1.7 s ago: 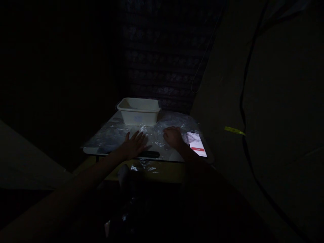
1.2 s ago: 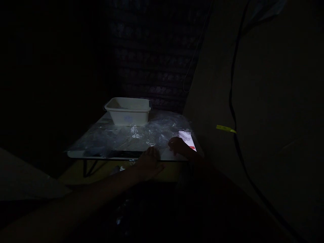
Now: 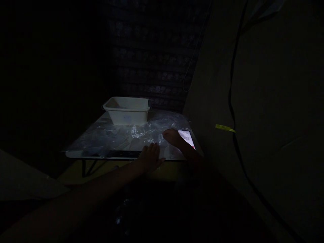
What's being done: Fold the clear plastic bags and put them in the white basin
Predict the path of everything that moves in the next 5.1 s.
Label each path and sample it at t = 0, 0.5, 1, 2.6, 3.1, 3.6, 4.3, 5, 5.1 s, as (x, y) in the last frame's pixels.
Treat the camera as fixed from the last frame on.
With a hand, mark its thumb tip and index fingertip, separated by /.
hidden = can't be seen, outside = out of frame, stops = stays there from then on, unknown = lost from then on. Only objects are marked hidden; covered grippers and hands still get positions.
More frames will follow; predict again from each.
left hand: (165, 160)/(160, 148) (163, 165)/(162, 153) (152, 159)/(150, 150) (153, 153)/(157, 150) unknown
right hand: (164, 135)/(162, 138) (160, 135)/(158, 136) (157, 143)/(151, 132) (163, 154)/(157, 155) (164, 161)/(162, 162) (167, 162)/(160, 157) (160, 164)/(167, 161) (159, 166)/(166, 165) (159, 168)/(165, 167)

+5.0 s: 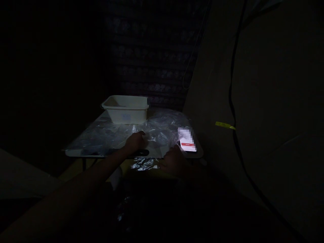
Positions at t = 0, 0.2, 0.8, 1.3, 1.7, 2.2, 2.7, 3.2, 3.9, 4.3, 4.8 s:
left hand: (146, 142)/(145, 136) (142, 139)/(143, 135) (144, 135)/(145, 136) (145, 136)/(146, 136) (143, 137)/(145, 136) (144, 137)/(146, 137) (145, 137)/(146, 138) (148, 136)/(148, 133) (153, 156)/(156, 146) (153, 154)/(156, 144) unknown
right hand: (158, 164)/(166, 163) (159, 166)/(165, 165) (155, 166)/(165, 168) (158, 163)/(161, 166) (158, 169)/(162, 170) (159, 173)/(166, 171) (158, 170)/(160, 172) (160, 157)/(158, 166) (156, 164)/(156, 169) (156, 161)/(155, 167) (156, 166)/(156, 170)

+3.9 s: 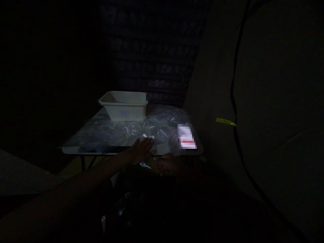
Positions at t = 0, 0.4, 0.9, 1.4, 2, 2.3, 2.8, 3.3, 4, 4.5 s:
right hand: (155, 161)/(155, 166) (156, 158)/(154, 165) (156, 163)/(155, 167) (156, 172)/(158, 179) (153, 159)/(153, 163) (154, 165)/(153, 169) (161, 166)/(162, 169) (158, 162)/(153, 153) (153, 154)/(149, 154) (156, 153)/(153, 154)

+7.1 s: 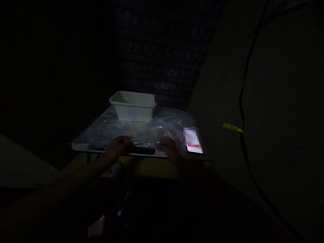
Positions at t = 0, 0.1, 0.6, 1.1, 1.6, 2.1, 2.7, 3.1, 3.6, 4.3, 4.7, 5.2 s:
clear plastic bag: (145, 140) (145, 140) (146, 140) (146, 141) (147, 142) (148, 142) (148, 141) (149, 141) (149, 140) (154, 134) (146, 126) (147, 137)
left hand: (134, 142)/(131, 139) (133, 143)/(131, 139) (136, 145)/(134, 140) (136, 144)/(134, 140) (145, 155)/(144, 141) (143, 149)/(143, 138) (146, 148)/(145, 138) (147, 146)/(147, 136) (146, 150)/(150, 140) (144, 136)/(146, 136) (136, 126)/(135, 126) (141, 133)/(142, 133)
right hand: (159, 145)/(160, 140) (159, 145)/(161, 140) (160, 142)/(160, 137) (162, 145)/(159, 140) (162, 146)/(158, 143) (161, 144)/(159, 142) (149, 147)/(153, 137) (151, 143)/(153, 133) (154, 138)/(154, 133) (167, 122)/(162, 125) (162, 123)/(155, 127) (157, 132)/(156, 132)

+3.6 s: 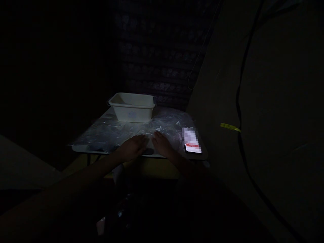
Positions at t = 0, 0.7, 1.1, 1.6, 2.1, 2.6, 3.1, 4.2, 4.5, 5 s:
clear plastic bag: (148, 141) (153, 135) (145, 127) (145, 137) (146, 138) (149, 132) (148, 136) (142, 142) (142, 143) (145, 143)
left hand: (145, 150)/(149, 141) (143, 137)/(144, 137) (134, 127)/(134, 127) (140, 134)/(140, 134) (139, 133)/(142, 131) (140, 135)/(141, 132) (141, 131)/(144, 132) (146, 155)/(145, 141) stops
right hand: (152, 139)/(153, 134) (165, 123)/(160, 125) (161, 124)/(153, 128) (155, 133)/(154, 133) (158, 133)/(157, 132) (162, 132)/(161, 130) (162, 134)/(159, 130) (140, 144)/(140, 136) (139, 149)/(142, 139) (146, 148)/(149, 138)

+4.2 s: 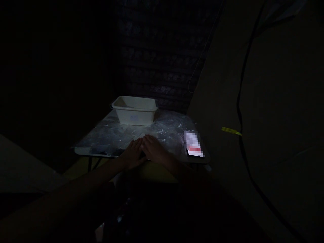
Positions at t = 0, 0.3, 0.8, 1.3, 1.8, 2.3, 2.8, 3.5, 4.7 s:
clear plastic bag: (144, 145) (144, 146) (147, 145) (149, 145) (147, 143) (149, 141) (147, 134) (148, 134) (148, 141)
right hand: (142, 147)/(142, 139) (141, 152)/(144, 142) (148, 151)/(151, 141) (153, 150)/(156, 141) (154, 141)/(154, 135) (160, 134)/(157, 131) (152, 134)/(151, 136) (153, 136)/(156, 139) (156, 138)/(154, 136)

